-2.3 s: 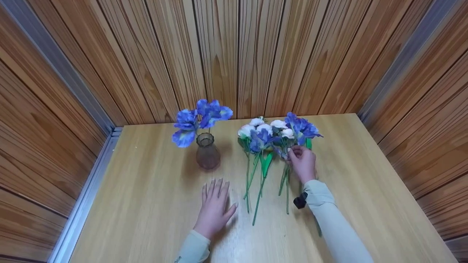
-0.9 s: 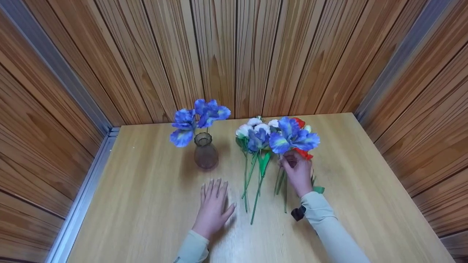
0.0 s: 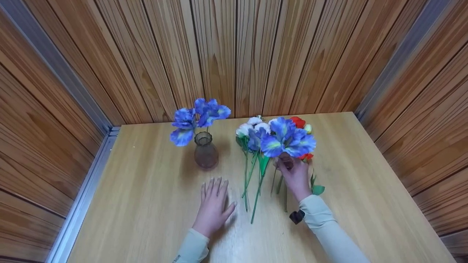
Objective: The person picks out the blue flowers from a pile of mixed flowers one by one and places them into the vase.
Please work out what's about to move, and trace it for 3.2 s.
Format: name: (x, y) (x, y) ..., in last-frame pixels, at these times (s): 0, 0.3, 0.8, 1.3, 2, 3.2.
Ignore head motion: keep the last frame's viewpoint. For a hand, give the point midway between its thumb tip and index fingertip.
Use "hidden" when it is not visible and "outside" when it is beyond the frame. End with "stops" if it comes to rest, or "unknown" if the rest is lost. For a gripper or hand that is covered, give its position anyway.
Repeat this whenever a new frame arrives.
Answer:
blue artificial iris with a green stem: (287, 140) (285, 141) (283, 143) (279, 146) (275, 150) (269, 157)
right hand: (280, 159) (278, 160) (277, 162) (274, 164) (272, 166) (268, 172)

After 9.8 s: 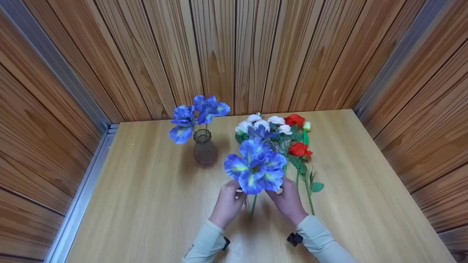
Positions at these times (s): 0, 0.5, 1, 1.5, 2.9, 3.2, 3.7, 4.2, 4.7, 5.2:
blue artificial iris with a green stem: (255, 167) (254, 167) (252, 166) (250, 165) (226, 146) (221, 143) (208, 135) (200, 125) (194, 107) (188, 98)
left hand: (251, 189) (250, 188) (249, 187) (247, 185) (228, 171) (224, 168) (217, 162) (208, 150) (200, 135) (197, 125)
right hand: (266, 180) (269, 179) (272, 180) (276, 183) (278, 186) (278, 188) stops

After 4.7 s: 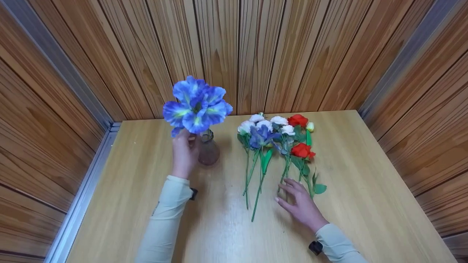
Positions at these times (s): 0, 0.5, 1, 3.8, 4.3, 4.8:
blue artificial iris with a green stem: (197, 107) (191, 97) (190, 98) (184, 127) (181, 124) (177, 123)
left hand: (202, 135) (199, 125) (198, 126) (195, 137) (195, 131) (194, 130)

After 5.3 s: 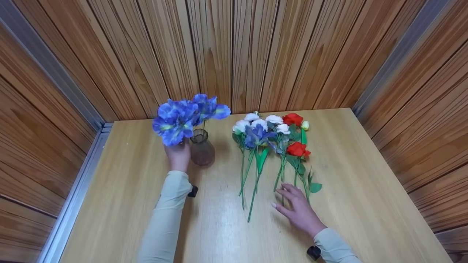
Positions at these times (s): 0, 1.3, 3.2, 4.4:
blue artificial iris with a green stem: (174, 123) (179, 125) (187, 140) (189, 140)
left hand: (187, 133) (190, 133) (176, 137) (190, 153)

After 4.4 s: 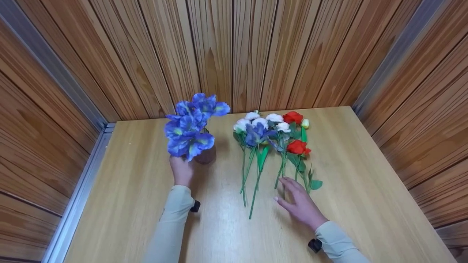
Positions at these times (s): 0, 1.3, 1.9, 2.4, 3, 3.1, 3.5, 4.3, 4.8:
left hand: (191, 151) (222, 183) (224, 186) (224, 189) stops
right hand: (280, 188) (282, 184) (280, 181) (275, 176) (275, 168) (275, 167) (273, 161) (268, 156) (265, 152)

